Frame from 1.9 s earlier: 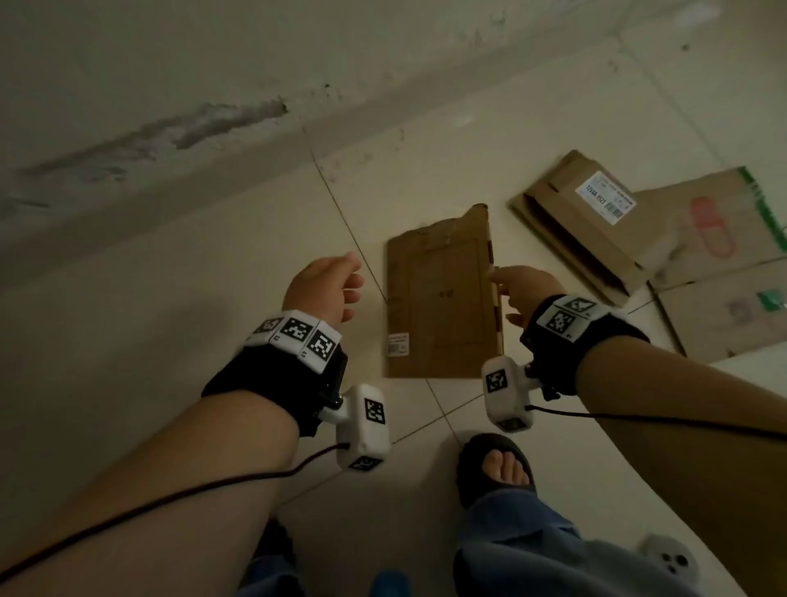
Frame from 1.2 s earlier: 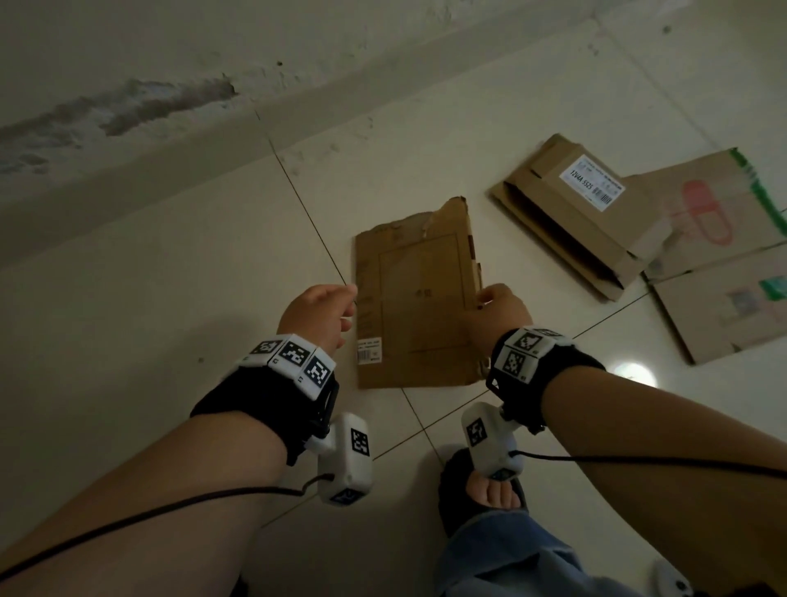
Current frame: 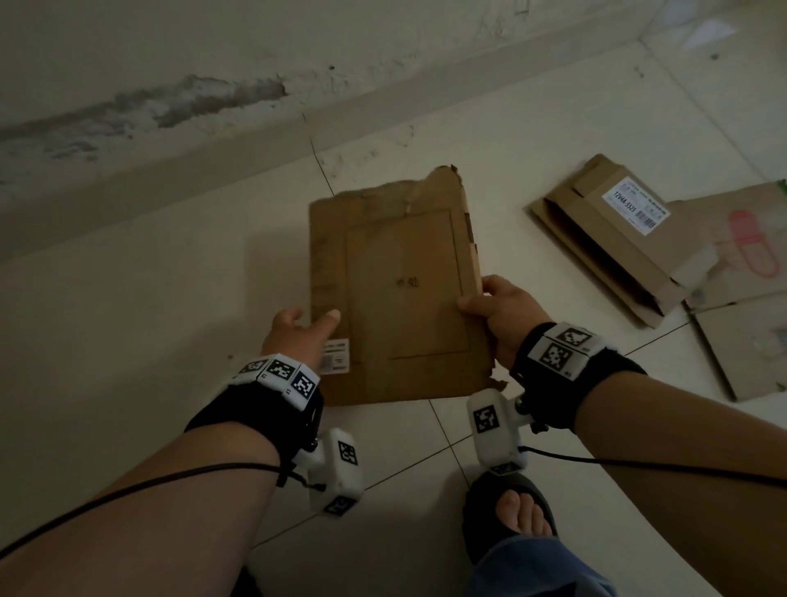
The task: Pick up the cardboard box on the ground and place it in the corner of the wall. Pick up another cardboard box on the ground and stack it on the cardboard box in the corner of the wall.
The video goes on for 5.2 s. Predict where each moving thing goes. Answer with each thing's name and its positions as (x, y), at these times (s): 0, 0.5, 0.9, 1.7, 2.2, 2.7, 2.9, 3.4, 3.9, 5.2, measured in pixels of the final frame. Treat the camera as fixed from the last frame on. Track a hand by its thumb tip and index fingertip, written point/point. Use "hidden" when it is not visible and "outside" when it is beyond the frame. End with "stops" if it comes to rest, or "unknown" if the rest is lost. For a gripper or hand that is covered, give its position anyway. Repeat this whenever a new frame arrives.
brown cardboard box with torn edge: (397, 291) (351, 260) (199, 205) (58, 289) (42, 296) (44, 340) (44, 348) (34, 333) outside outside
left hand: (337, 305)/(302, 306) (314, 304)/(306, 298) (134, 261)/(124, 263) outside outside outside outside/(19, 369) outside/(12, 381) outside (496, 182)/(483, 170)
right hand: (455, 300)/(457, 288) (426, 260)/(432, 256) (307, 234)/(343, 237) (105, 262)/(106, 265) (34, 311)/(57, 278) (30, 355)/outside (22, 365)/(64, 319) (28, 354)/(62, 327) (64, 344)/(105, 304) (633, 263)/(638, 272)

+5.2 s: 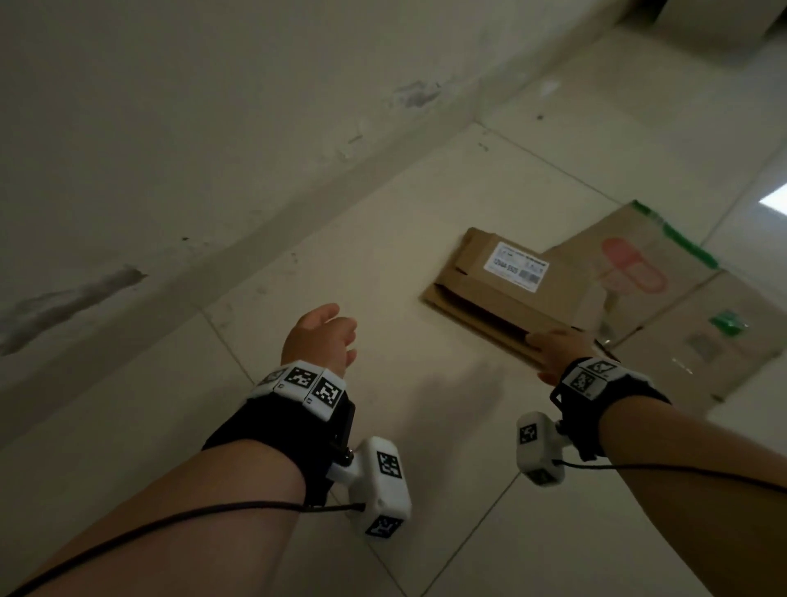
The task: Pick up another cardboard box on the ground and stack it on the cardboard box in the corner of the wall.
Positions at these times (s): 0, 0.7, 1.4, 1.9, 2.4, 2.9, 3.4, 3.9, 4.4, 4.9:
small flattened cardboard box with white label: (514, 289) (526, 292) (385, 262) outside outside outside outside outside stops
left hand: (349, 321)/(341, 305) (416, 312)/(412, 299) (322, 294)/(323, 296) outside outside outside outside outside outside outside
right hand: (523, 337)/(536, 339) (575, 317)/(568, 333) (422, 317)/(436, 309) (29, 519)/outside outside outside outside outside outside outside

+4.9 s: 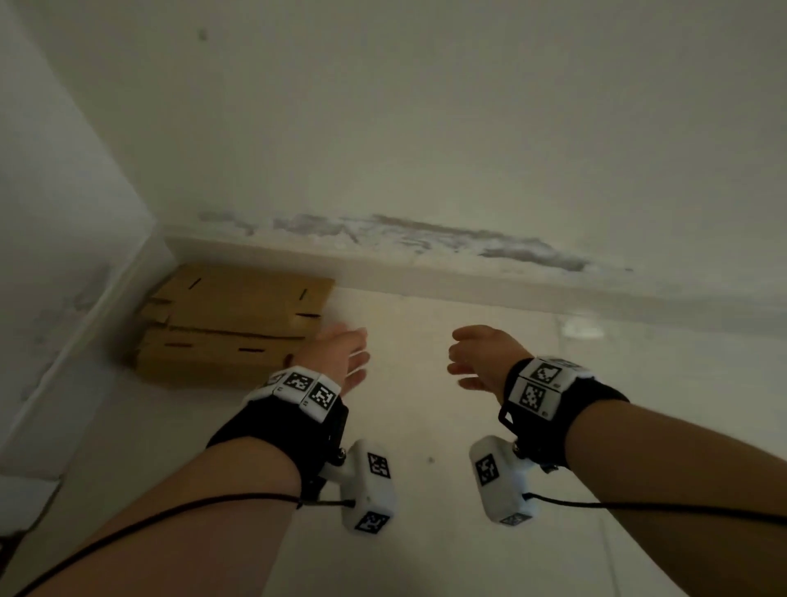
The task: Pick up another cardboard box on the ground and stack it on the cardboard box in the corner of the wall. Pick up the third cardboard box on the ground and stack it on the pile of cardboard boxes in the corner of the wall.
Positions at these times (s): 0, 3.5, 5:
left hand: (363, 334)/(358, 327) outside outside/(678, 419)
right hand: (449, 354)/(447, 338) outside outside

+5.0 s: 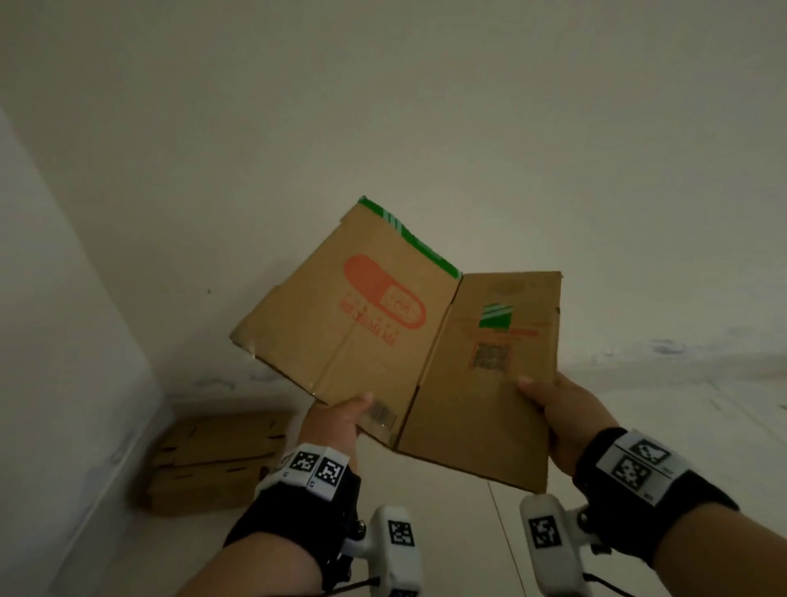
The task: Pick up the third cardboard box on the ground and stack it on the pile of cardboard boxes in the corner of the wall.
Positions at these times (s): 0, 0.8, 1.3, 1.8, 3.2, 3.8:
flattened cardboard box with green tape and red logo: (424, 345) (508, 360) (353, 321) (285, 377) (210, 450) (213, 451)
left hand: (375, 387)/(373, 402) (438, 427)/(438, 359) (338, 368)/(335, 375) (259, 414)/(263, 419) (222, 472)/(224, 480) (229, 496)/(218, 501)
right hand: (518, 373)/(508, 364) (514, 382)/(487, 382) (407, 393)/(422, 392) (308, 411)/(311, 401) (308, 469)/(299, 446) (316, 473)/(309, 462)

